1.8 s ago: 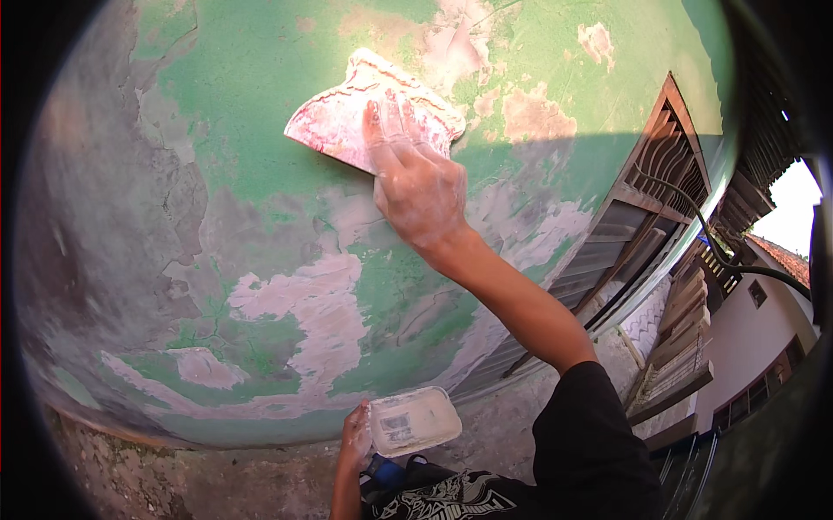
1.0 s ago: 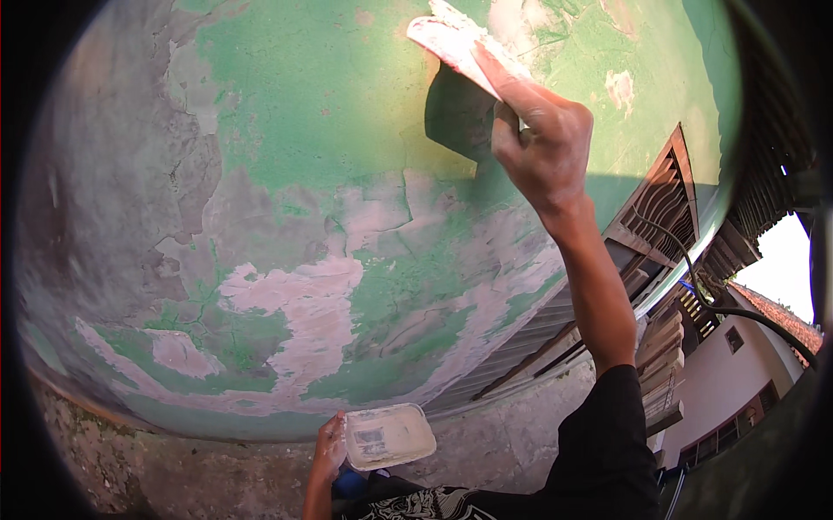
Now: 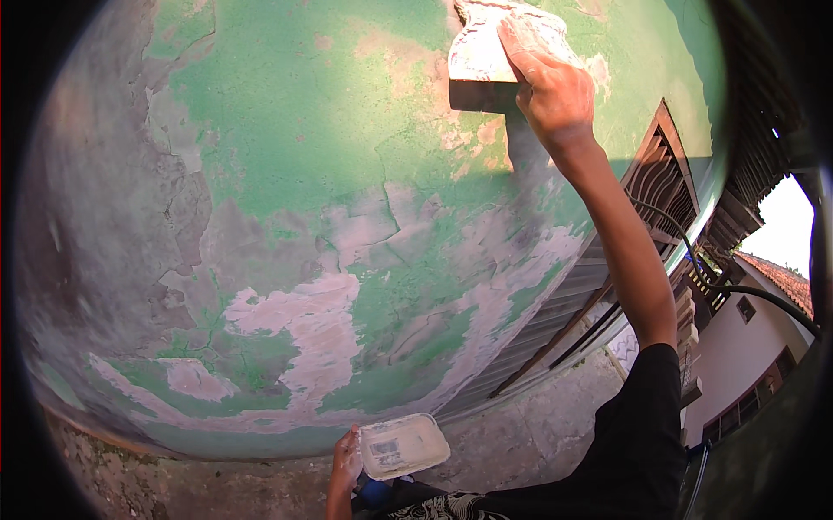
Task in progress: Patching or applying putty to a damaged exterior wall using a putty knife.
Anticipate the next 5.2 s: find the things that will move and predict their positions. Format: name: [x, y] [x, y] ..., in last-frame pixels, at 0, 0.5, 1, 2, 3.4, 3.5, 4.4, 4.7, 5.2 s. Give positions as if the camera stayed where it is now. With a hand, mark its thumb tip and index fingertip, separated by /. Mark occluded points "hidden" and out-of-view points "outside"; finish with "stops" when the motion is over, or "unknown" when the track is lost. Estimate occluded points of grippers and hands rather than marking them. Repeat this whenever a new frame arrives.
wide pink putty scraper: [505, 44] [499, 32] [453, 186] [372, 454] [385, 464] [386, 451] [394, 439] [393, 453] [388, 442]
rectangular plastic putty tub: [404, 446] [395, 446] [397, 446] [370, 441] [381, 437] [382, 435] [389, 427] [385, 428] [380, 433]
left hand: [353, 428]/[369, 435] [344, 428]/[361, 435] [348, 429]/[364, 434] [313, 429]/[334, 427] [326, 422]/[345, 430] [326, 422]/[345, 430] [330, 415]/[348, 422] [326, 415]/[349, 424] [321, 414]/[349, 417]
right hand: [527, 81]/[497, 30] [527, 74]/[498, 18] [465, 206]/[436, 172] [395, 444]/[372, 438] [415, 450]/[393, 446] [414, 444]/[393, 440] [421, 430]/[404, 427] [418, 438]/[402, 435] [412, 433]/[391, 426]

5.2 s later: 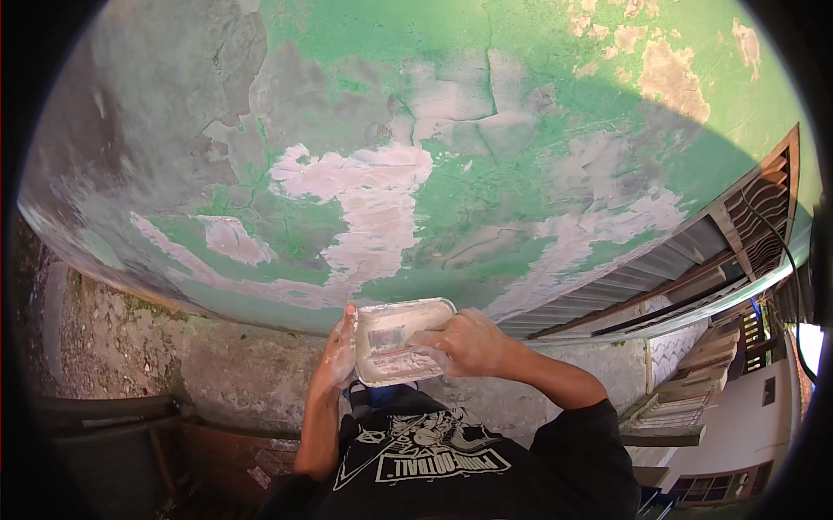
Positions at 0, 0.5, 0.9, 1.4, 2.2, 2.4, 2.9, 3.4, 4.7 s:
wide pink putty scraper: [406, 354] [575, 43] [538, 45] [531, 97] [537, 63] [514, 11] [508, 38] [508, 136] [515, 187]
left hand: [349, 302]/[379, 312] [353, 293]/[381, 300] [355, 296]/[382, 302] [353, 294]/[378, 299] [352, 298]/[377, 302] [363, 300]/[386, 307] [361, 309]/[384, 314] [368, 310]/[394, 322] [363, 318]/[384, 322]
right hand: [435, 352]/[417, 338] [630, 96]/[595, 30] [541, 91]/[505, 41] [530, 143]/[504, 100] [552, 116]/[510, 49] [500, 65]/[468, 18] [515, 94]/[461, 31] [504, 183]/[473, 145] [509, 222]/[487, 193]

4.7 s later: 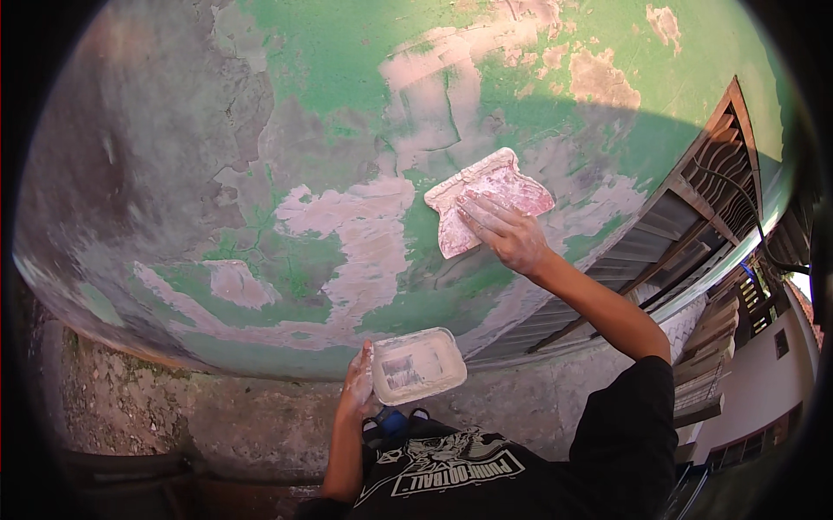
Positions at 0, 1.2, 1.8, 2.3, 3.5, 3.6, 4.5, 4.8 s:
wide pink putty scraper: [484, 200] [447, 360] [482, 334] [431, 358] [417, 367] [415, 363] [416, 368] [414, 358]
rectangular plastic putty tub: [416, 367] [391, 343] [367, 328] [408, 357] [413, 360] [414, 359] [408, 353] [413, 349]
left hand: [368, 344]/[388, 347] [333, 362]/[352, 348] [303, 345]/[322, 330] [353, 338]/[375, 343] [361, 336]/[379, 346] [360, 334]/[378, 345] [353, 334]/[374, 344] [357, 331]/[379, 339]
right hand: [484, 232]/[461, 210] [446, 355]/[446, 347] [484, 334]/[486, 324] [446, 376]/[431, 369] [442, 365]/[430, 355] [443, 365]/[430, 355] [446, 373]/[431, 365] [440, 365]/[421, 356]

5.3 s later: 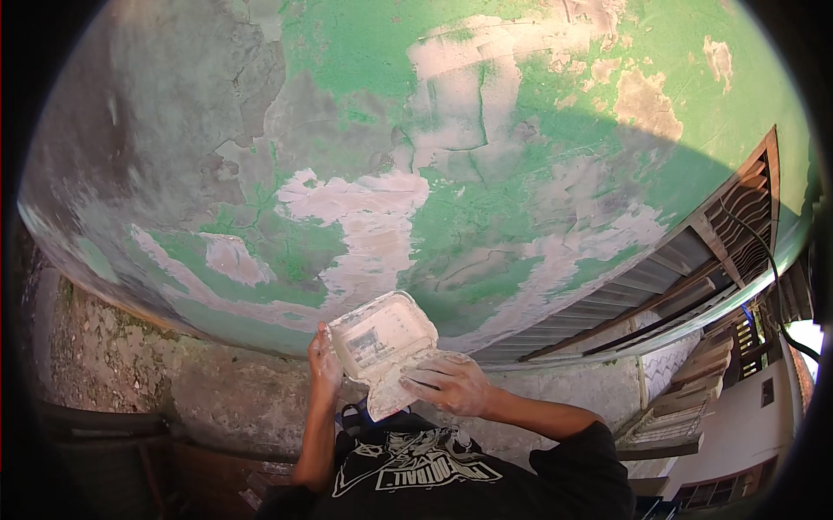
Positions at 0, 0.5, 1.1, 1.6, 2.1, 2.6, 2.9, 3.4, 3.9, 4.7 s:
wide pink putty scraper: [406, 382] [411, 383] [499, 144] [508, 123] [519, 73] [509, 71] [515, 111] [503, 27] [479, 155] [498, 70]
rectangular plastic putty tub: [383, 337] [352, 325] [367, 345] [371, 337] [376, 339] [377, 341] [384, 346] [383, 346] [382, 352] [388, 354]
left hand: [320, 324]/[344, 330] [296, 324]/[318, 323] [307, 332]/[327, 334] [314, 324]/[333, 326] [322, 321]/[342, 325] [326, 324]/[344, 329] [333, 326]/[352, 331] [335, 328]/[351, 332] [335, 334]/[352, 339] [339, 338]/[356, 342]
right hand: [434, 401]/[403, 383] [445, 389]/[419, 382] [525, 195]/[476, 158] [516, 169]/[482, 136] [523, 118]/[493, 74] [518, 127]/[490, 75] [515, 154]/[486, 108] [510, 68]/[470, 19] [479, 201]/[452, 161] [500, 115]/[466, 71]

